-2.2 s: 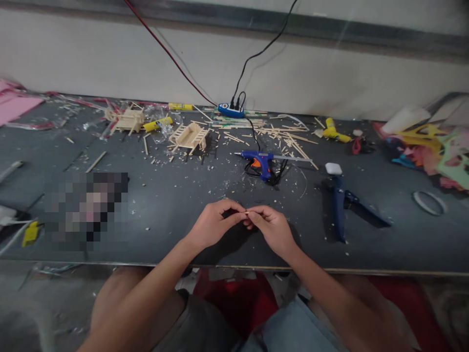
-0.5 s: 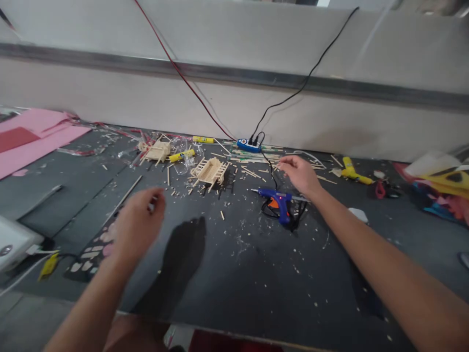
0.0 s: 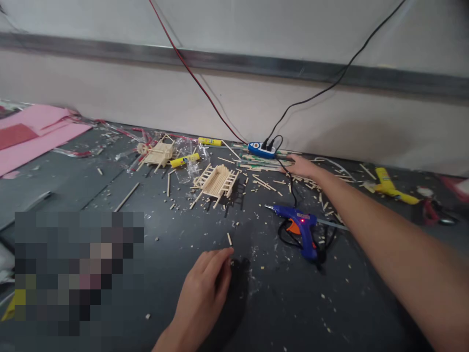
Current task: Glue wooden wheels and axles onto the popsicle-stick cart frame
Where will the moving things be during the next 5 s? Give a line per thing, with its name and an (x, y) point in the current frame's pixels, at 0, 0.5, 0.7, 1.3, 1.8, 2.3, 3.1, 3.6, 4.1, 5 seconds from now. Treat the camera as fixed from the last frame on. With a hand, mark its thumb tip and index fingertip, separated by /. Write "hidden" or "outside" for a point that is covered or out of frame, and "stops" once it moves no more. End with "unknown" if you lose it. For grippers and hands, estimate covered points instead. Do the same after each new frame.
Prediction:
bundle of plastic-wrapped wooden chopsticks: (270, 162) (270, 162) (272, 164) (352, 196) (316, 298) (237, 298) (278, 185) (270, 169) (234, 274) outside
left hand: (228, 267)/(235, 253) (231, 263)/(240, 257) (233, 263)/(241, 257) (233, 264)/(242, 256) (250, 309)/(255, 280) (250, 326)/(268, 306) (227, 266)/(233, 260) (222, 259)/(228, 253) (238, 291)/(251, 283) outside
right hand: (281, 170)/(285, 158) (282, 173)/(283, 171) (289, 173)/(286, 171) (372, 212)/(389, 217) outside outside/(247, 350) (280, 207)/(286, 211) (267, 180)/(270, 184) (252, 318)/(253, 329) unknown

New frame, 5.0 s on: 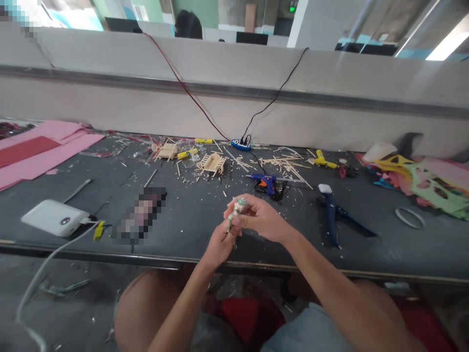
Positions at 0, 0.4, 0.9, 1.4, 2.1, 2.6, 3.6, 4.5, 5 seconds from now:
bundle of plastic-wrapped wooden chopsticks: (236, 213) (235, 214) (230, 213) (232, 208) (231, 212) (231, 212) (241, 203) (236, 206) (242, 202)
left hand: (239, 226)/(240, 236) (238, 225)/(235, 239) (233, 218)/(235, 232) (233, 218)/(235, 236) (230, 220)/(233, 237) (231, 219)/(234, 236) (238, 209)/(240, 199) (234, 213)/(235, 203) (243, 207)/(244, 198)
right hand: (234, 220)/(229, 210) (226, 220)/(225, 217) (222, 212)/(220, 218) (227, 210)/(225, 199) (226, 211)/(226, 210) (226, 209)/(226, 211) (239, 198)/(238, 199) (232, 204)/(231, 206) (245, 196)/(244, 194)

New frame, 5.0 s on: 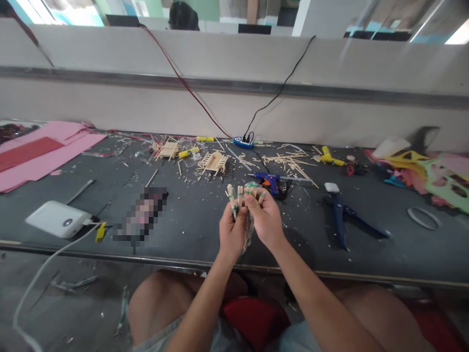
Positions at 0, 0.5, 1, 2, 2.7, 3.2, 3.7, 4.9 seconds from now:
bundle of plastic-wrapped wooden chopsticks: (245, 203) (250, 205) (257, 203) (253, 210) (253, 207) (259, 203) (266, 206) (263, 207)
left hand: (246, 208)/(246, 199) (250, 206)/(252, 203) (246, 206)/(249, 207) (255, 220)/(260, 215) (259, 207)/(254, 204) (264, 205)/(265, 201) (261, 208)/(264, 206) (260, 207)/(263, 201)
right hand: (247, 197)/(247, 195) (255, 195)/(255, 192) (273, 185)/(268, 189) (244, 210)/(244, 209) (261, 194)/(261, 194) (264, 190)/(266, 191) (277, 189)/(274, 187) (261, 195)/(260, 198)

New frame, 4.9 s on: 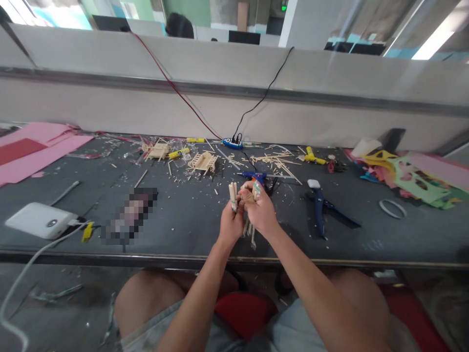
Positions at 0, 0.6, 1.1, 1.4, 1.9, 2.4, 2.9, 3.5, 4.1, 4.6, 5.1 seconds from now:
bundle of plastic-wrapped wooden chopsticks: (245, 201) (243, 202) (242, 202) (243, 195) (245, 187) (255, 187) (261, 193) (262, 203) (266, 205) stops
left hand: (243, 202)/(247, 196) (241, 204)/(245, 199) (239, 200)/(243, 203) (249, 198)/(249, 194) (247, 189)/(249, 189) (252, 190)/(255, 194) (262, 196)/(269, 194) (263, 203)/(266, 197) (266, 205)/(270, 199) stops
right hand: (243, 190)/(242, 193) (238, 192)/(236, 193) (249, 190)/(253, 186) (251, 181)/(249, 181) (254, 179)/(249, 179) (263, 177)/(261, 175) (264, 184)/(262, 186) (266, 192)/(262, 188) (269, 196)/(263, 194) stops

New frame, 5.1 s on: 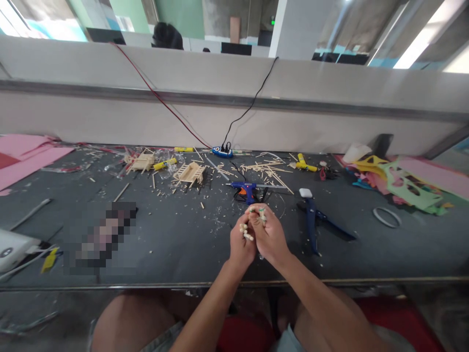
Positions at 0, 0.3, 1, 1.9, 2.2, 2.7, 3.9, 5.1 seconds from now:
left hand: (252, 223)/(257, 214) (252, 225)/(256, 215) (252, 225)/(255, 218) (259, 219)/(258, 214) (260, 221)/(262, 219) (257, 234)/(261, 221) (267, 230)/(272, 221) (257, 230)/(258, 237)
right hand: (252, 214)/(246, 214) (252, 216)/(246, 216) (252, 218)/(246, 214) (263, 208)/(258, 207) (264, 207)/(258, 203) (262, 212)/(253, 214) unknown

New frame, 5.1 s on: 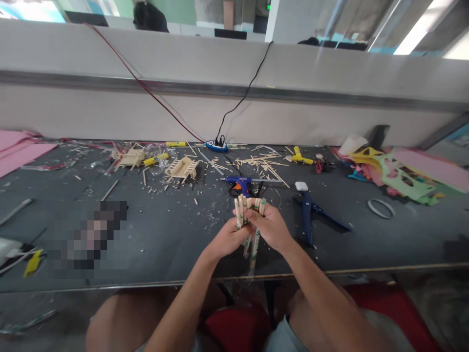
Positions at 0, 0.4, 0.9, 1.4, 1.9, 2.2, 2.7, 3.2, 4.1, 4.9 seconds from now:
bundle of plastic-wrapped wooden chopsticks: (247, 218) (237, 209) (244, 211) (247, 213) (249, 215) (247, 215) (247, 214) (244, 213) (235, 211) (240, 214)
left hand: (251, 226)/(253, 233) (244, 213)/(247, 214) (251, 222)/(254, 224) (251, 226)/(252, 233) (252, 230)/(258, 233) (251, 230)/(256, 234) (252, 229)/(254, 236) (250, 229)/(254, 234) (247, 219)/(250, 225) (247, 222)/(251, 219)
right hand: (247, 211)/(239, 207) (273, 188)/(264, 182) (241, 215)/(237, 205) (244, 219)/(239, 212) (245, 223)/(240, 218) (242, 225)/(240, 220) (240, 225)/(236, 215) (236, 224)/(236, 222) (259, 194)/(250, 200) (256, 197)/(247, 200)

